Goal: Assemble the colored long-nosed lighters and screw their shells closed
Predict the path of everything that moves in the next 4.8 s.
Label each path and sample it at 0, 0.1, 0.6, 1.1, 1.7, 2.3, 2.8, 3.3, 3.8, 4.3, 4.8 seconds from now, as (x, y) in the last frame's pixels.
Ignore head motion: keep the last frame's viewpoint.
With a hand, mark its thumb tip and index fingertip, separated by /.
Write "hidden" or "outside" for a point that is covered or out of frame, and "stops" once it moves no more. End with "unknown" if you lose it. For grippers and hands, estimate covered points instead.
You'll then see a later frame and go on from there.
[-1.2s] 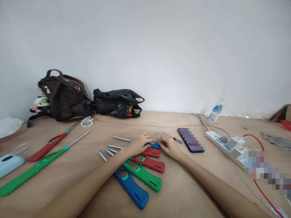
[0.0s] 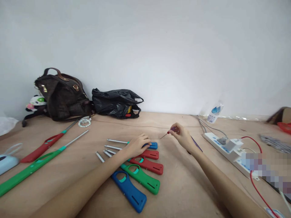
small red-handled screwdriver: (169, 132) (167, 130) (161, 134) (160, 134) (156, 132) (159, 134) (157, 134) (157, 135) (158, 135) (158, 134) (156, 132)
right hand: (169, 130)/(171, 130) (168, 124)/(170, 125) (163, 131)/(162, 131) (161, 132)/(161, 132) (153, 128)/(154, 127) (158, 127)/(156, 130) (157, 133)/(153, 132) (156, 133)/(157, 132) (155, 130)/(156, 130) (156, 131)/(152, 131) (154, 131)/(151, 130)

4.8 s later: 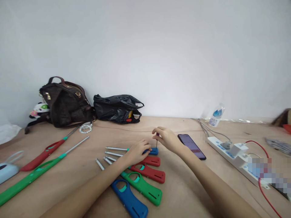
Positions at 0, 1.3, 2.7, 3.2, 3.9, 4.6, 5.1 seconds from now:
right hand: (155, 136)/(152, 136) (153, 135)/(151, 136) (153, 135)/(152, 136) (154, 134)/(153, 133) (157, 134)/(153, 135) (152, 136)/(152, 138) (159, 139)/(158, 142)

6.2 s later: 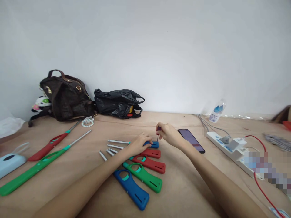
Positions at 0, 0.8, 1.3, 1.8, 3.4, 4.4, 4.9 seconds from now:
small red-handled screwdriver: (158, 133) (168, 138) (176, 143) hidden (171, 144) (176, 133) (169, 143)
blue long-nosed lighter: (146, 144) (145, 145) (141, 143) (147, 132) stops
red long-nosed lighter: (145, 152) (145, 152) (147, 152) (144, 139) (146, 138) stops
red long-nosed lighter: (143, 160) (143, 160) (146, 163) (152, 148) (146, 144) stops
green long-nosed lighter: (138, 171) (138, 171) (142, 174) (148, 156) (140, 152) stops
blue long-nosed lighter: (127, 182) (127, 182) (132, 188) (141, 165) (140, 163) (142, 161) (142, 161)
left hand: (150, 145)/(152, 145) (151, 145)/(151, 146) (144, 189)/(156, 164) (160, 173)/(161, 151) (163, 164)/(169, 171) outside/(167, 215) (156, 165)/(159, 163)
right hand: (158, 132)/(157, 133) (172, 147)/(167, 146) (160, 148)/(151, 143) (164, 143)/(157, 136) (170, 145)/(171, 147) (176, 130)/(176, 131) (167, 145)/(166, 138)

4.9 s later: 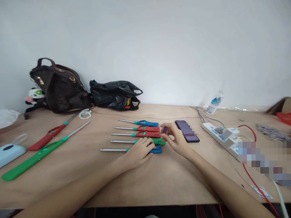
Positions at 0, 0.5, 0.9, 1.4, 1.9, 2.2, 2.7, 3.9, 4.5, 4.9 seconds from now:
right hand: (163, 134)/(161, 128) (162, 135)/(160, 130) (161, 133)/(162, 131) (165, 127)/(161, 128) (165, 128)/(162, 130) (167, 126)/(162, 125) (163, 132)/(162, 131) (166, 134)/(165, 132) (165, 132)/(164, 133) (166, 130)/(164, 132)

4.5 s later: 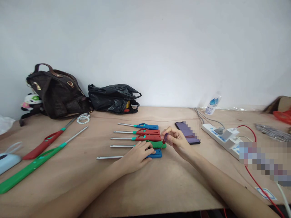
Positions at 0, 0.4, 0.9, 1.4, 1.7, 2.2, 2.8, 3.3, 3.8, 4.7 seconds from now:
right hand: (166, 135)/(165, 136) (166, 133)/(165, 135) (169, 131)/(164, 137) (168, 133)/(165, 136) (170, 130)/(165, 135) (167, 134)/(165, 134) (167, 131)/(164, 135) (169, 130)/(163, 135) (167, 132)/(162, 133) (167, 138)/(159, 133)

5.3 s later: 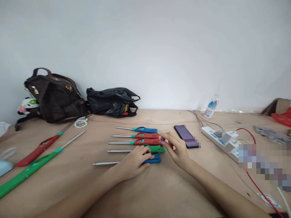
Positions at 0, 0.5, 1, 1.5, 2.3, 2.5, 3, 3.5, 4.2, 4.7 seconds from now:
right hand: (163, 142)/(157, 134) (162, 143)/(157, 136) (162, 145)/(159, 138) (161, 144)/(161, 139) (163, 141)/(162, 136) (163, 144)/(162, 140) (164, 145)/(157, 140) (164, 144)/(158, 139) stops

